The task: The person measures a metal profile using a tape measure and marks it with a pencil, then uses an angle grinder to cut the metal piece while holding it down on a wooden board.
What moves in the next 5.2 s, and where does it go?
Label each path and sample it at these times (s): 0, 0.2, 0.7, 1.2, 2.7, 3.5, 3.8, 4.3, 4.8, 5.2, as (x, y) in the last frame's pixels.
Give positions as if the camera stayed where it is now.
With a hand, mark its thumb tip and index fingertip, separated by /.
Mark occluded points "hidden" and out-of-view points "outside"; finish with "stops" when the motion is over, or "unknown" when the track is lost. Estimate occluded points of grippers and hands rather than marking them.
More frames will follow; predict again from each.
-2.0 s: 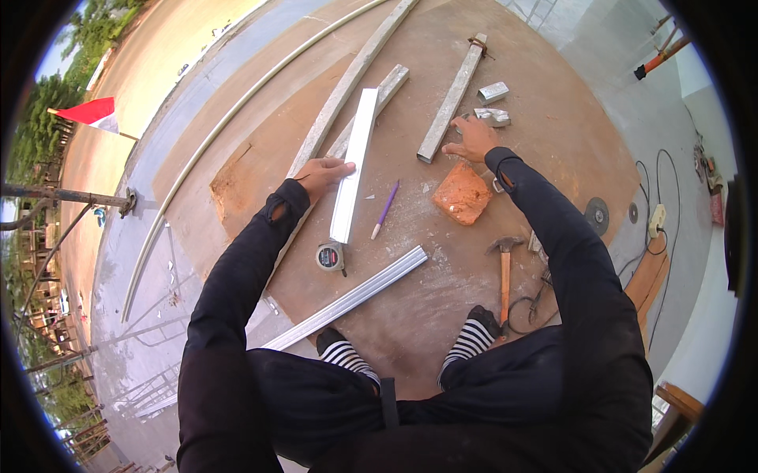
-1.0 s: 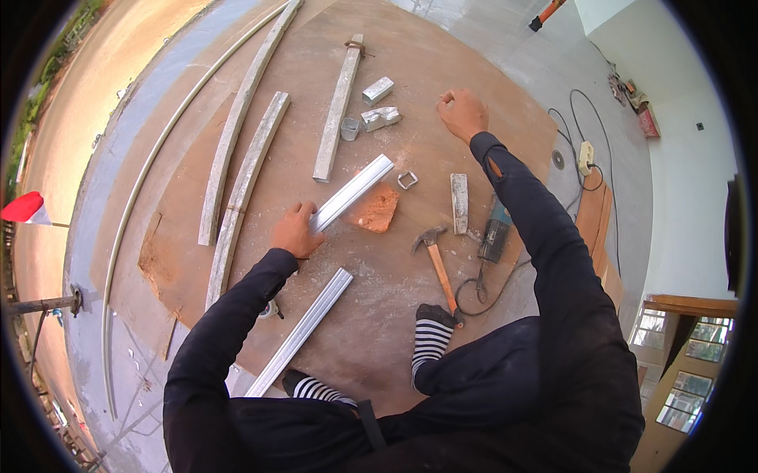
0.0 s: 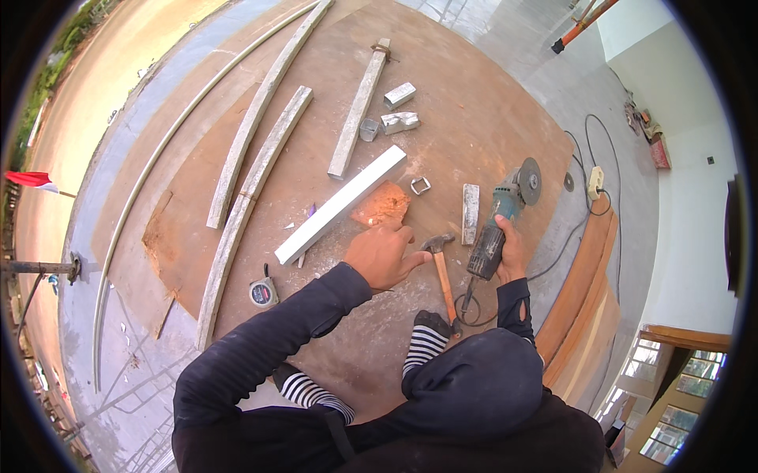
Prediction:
short shiny metal profile: (341, 203) (341, 203) (341, 203) (341, 203) (349, 199) (365, 208) stops
teal angle grinder: (502, 216) (465, 197) (447, 201) (452, 209) (493, 218) (438, 207) (435, 209) (431, 213) (430, 217) (428, 219)
left hand: (428, 256)/(407, 239) (468, 246)/(435, 241) (452, 262)/(426, 240) (454, 272)/(435, 241) (330, 237)/(312, 220) (339, 245)/(323, 234) stops
right hand: (498, 218)/(489, 222) (463, 209)/(452, 214) (463, 208)/(429, 206) (486, 204)/(439, 196) (484, 239)/(478, 233) (443, 238)/(448, 206) (441, 242)/(446, 207) (439, 245)/(444, 210) (437, 247)/(442, 215) (434, 251)/(438, 219)

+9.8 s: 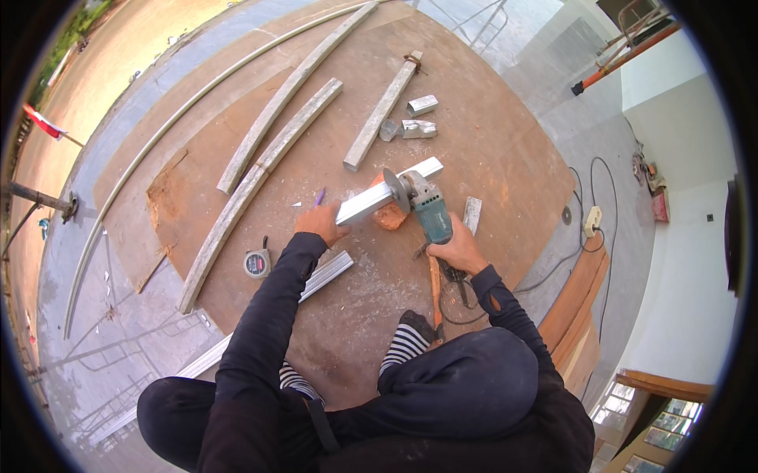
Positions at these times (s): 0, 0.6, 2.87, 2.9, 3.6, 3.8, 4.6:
teal angle grinder: (432, 216) (432, 217) (430, 199) (430, 199) (432, 203) (433, 204) (437, 213)
right hand: (431, 247)/(441, 218) (431, 248)/(442, 218) (433, 232)/(439, 205) (432, 232)/(439, 205) (432, 234)/(439, 205) (434, 236)/(440, 206) (437, 246)/(444, 216)

